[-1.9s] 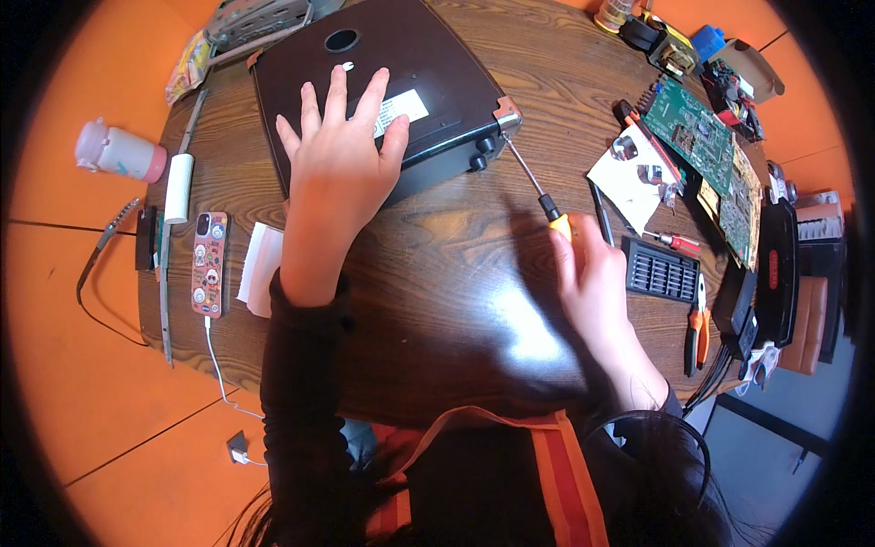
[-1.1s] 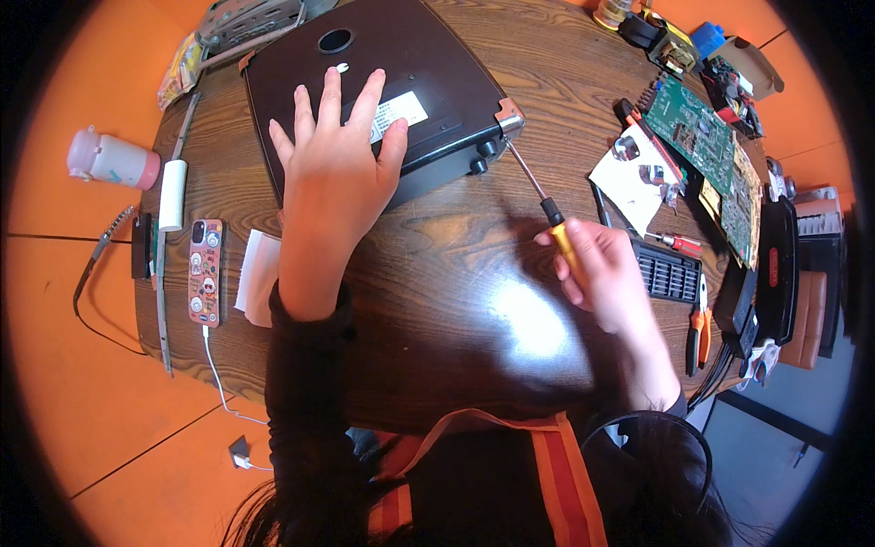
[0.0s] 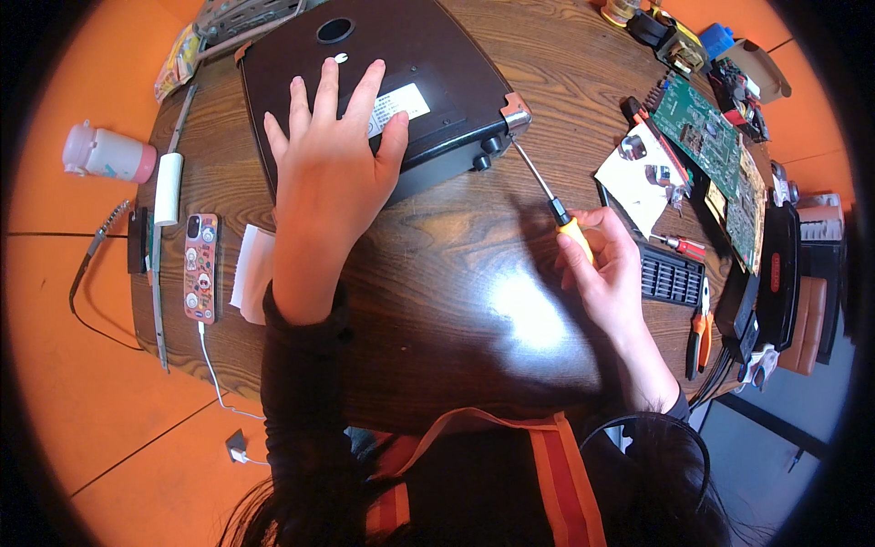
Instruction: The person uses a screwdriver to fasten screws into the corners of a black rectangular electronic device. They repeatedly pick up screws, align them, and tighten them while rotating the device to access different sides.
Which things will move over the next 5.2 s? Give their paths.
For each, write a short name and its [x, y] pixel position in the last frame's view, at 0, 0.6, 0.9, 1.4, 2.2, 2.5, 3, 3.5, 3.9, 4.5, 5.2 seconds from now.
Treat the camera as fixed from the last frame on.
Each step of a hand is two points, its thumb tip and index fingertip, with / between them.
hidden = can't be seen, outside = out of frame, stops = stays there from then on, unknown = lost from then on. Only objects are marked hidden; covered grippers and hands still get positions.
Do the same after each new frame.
yellow-handled screwdriver: [561, 213] [578, 201] [590, 184] [611, 179] [576, 204] [573, 203] [564, 209] [559, 211] stops
right hand: [561, 240]/[571, 226] [582, 223]/[588, 197] [601, 207]/[602, 177] [616, 206]/[623, 169] [591, 237]/[604, 221] [587, 238]/[597, 223] [597, 215]/[571, 224] [563, 234]/[574, 226] [569, 218]/[539, 238] [557, 253]/[570, 221] [557, 250]/[569, 219]

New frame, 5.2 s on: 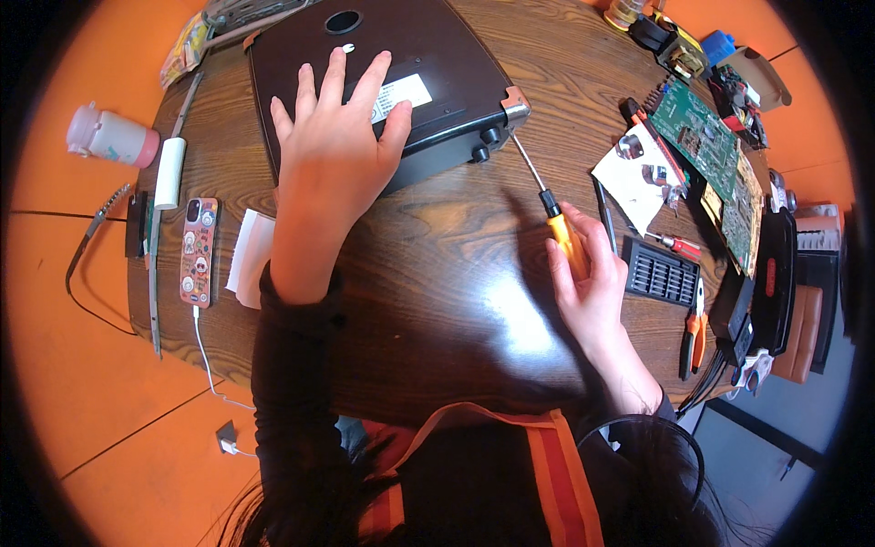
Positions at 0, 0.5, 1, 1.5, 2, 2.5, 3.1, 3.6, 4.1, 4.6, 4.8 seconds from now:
yellow-handled screwdriver: [551, 206] [554, 204] [553, 205] [553, 205] [554, 204] [555, 204] [555, 204] [558, 198] [553, 204] [685, 223] [694, 217]
right hand: [553, 243]/[565, 212] [555, 243]/[567, 210] [555, 242]/[567, 210] [556, 242]/[567, 211] [558, 241]/[567, 207] [558, 243]/[567, 209] [556, 244]/[565, 212] [570, 237]/[568, 203] [557, 240]/[560, 212] [677, 247]/[686, 222] [685, 248]/[701, 219]

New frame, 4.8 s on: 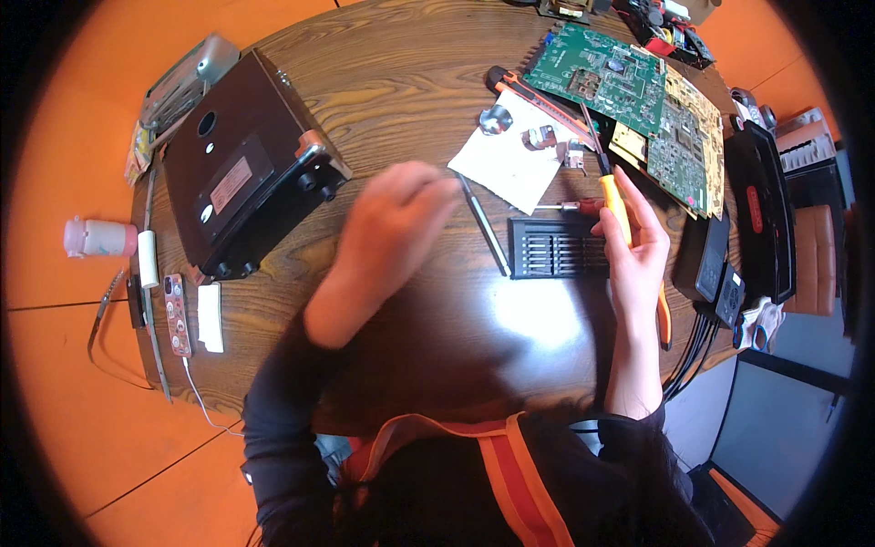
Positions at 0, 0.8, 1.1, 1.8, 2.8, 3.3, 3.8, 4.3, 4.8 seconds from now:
yellow-handled screwdriver: [604, 168] [600, 180] [565, 270] [568, 256] [556, 246] [547, 243] [522, 246] [483, 263] [472, 257]
small screw: hidden [446, 208] [456, 215] [468, 222] [460, 215] [452, 218] [444, 201] [428, 202] hidden
left hand: [437, 200]/[442, 185] [439, 212]/[445, 205] [442, 215]/[458, 212] [459, 222]/[468, 222] [448, 217]/[459, 210] [444, 215]/[455, 211] [435, 203]/[442, 190] [416, 199]/[421, 180] [403, 241]/[402, 216]
right hand: [601, 209]/[617, 168] [584, 249]/[613, 207] [629, 297]/[611, 258] [635, 284]/[612, 249] [610, 271]/[597, 238] [587, 264]/[581, 239] [542, 295]/[549, 258] [498, 309]/[488, 288] [499, 304]/[472, 284]

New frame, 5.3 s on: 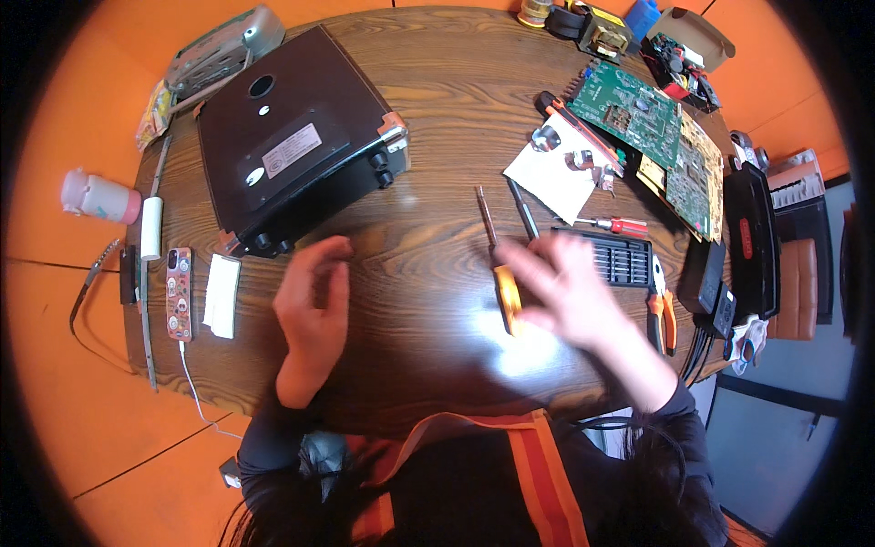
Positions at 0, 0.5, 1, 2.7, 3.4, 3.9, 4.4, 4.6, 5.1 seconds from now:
yellow-handled screwdriver: [499, 261] [499, 261] [499, 261] [499, 261] [523, 296] [509, 300] stops
shiny metal corner protector: [545, 138] [545, 141] [557, 141] [526, 200] [553, 180] [554, 197] [556, 195] [533, 196] [623, 206]
white square paper napkin: [556, 170] [556, 170] [556, 170] [556, 170] [556, 170] [556, 170] [492, 174] [491, 180] [491, 186]
slim gray precision screwdriver: [524, 211] [524, 211] [524, 211] [524, 211] [539, 271] [520, 293] stops
left hand: [337, 262]/[335, 235] [251, 273]/[240, 253] [245, 237]/[214, 219] [227, 220]/[207, 197] [504, 266]/[529, 246] [496, 298]/[515, 247] [500, 284]/[503, 229] [504, 291]/[507, 238] [498, 282]/[499, 236]
right hand: [518, 307]/[513, 244] [554, 157]/[550, 147] [556, 140]/[552, 123] [530, 209]/[530, 194] [551, 181]/[552, 174] [546, 198]/[549, 190] [541, 195]/[547, 190] [527, 192]/[534, 186] [610, 209]/[611, 200]

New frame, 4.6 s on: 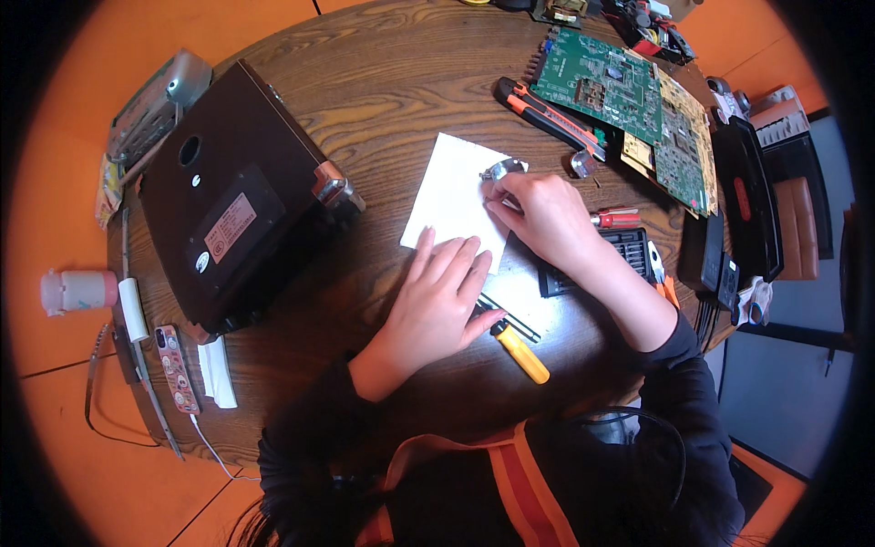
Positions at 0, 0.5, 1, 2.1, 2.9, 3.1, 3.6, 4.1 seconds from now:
shiny metal corner protector: [509, 202] [610, 195] [631, 202] [382, 188] stops
white square paper napkin: [458, 197] [459, 205] [462, 215] [449, 244] stops
left hand: [493, 311]/[487, 254] [486, 302]/[478, 254] [499, 315]/[496, 266] [338, 320]/[334, 300] [353, 322]/[350, 300] [353, 323]/[351, 300] [353, 322]/[352, 299] [307, 335]/[283, 317]
right hand: [501, 199]/[508, 190] [596, 200]/[595, 189] [615, 211]/[612, 166] [378, 214]/[379, 165] [387, 207]/[393, 184] [387, 207]/[389, 180] stops

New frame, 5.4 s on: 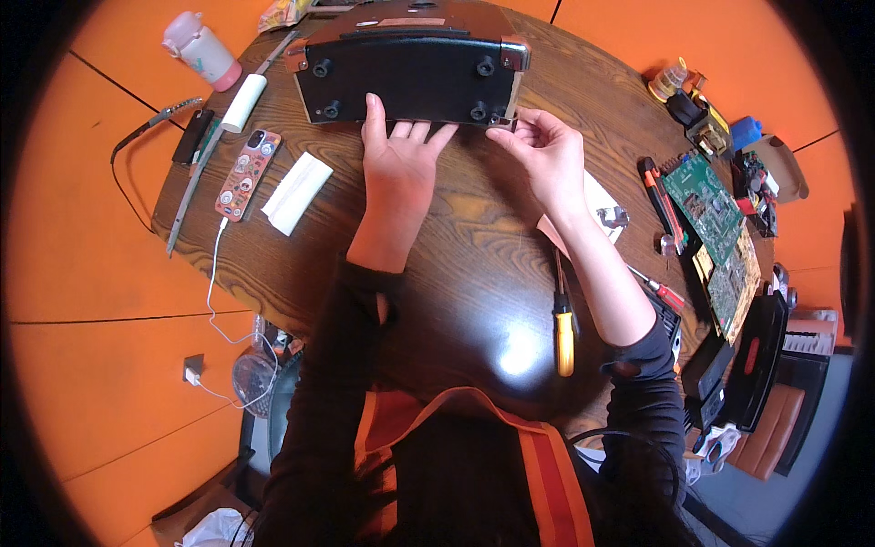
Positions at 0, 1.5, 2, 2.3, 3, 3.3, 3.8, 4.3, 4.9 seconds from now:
black box speaker: [407, 63] [404, 89] [401, 87] [401, 86] [404, 86] [406, 81] [403, 80] [405, 81] [400, 88]
shiny metal corner protector: [507, 124] [491, 151] [486, 149] [486, 145] [494, 134] [495, 128] [494, 126] [493, 130] [486, 151]
left hand: [366, 99]/[389, 89] [379, 111]/[445, 104] [385, 107]/[443, 108] [390, 106]/[459, 119] [408, 95]/[467, 107] [416, 85]/[467, 97] [420, 82]/[467, 95] [421, 85]/[468, 97] [391, 96]/[463, 129]
right hand: [489, 136]/[505, 113] [484, 159]/[502, 143] [485, 158]/[498, 136] [487, 154]/[498, 132] [496, 144]/[506, 124] [497, 137]/[509, 120] [497, 136]/[511, 118] [494, 138]/[509, 123] [488, 159]/[499, 135]

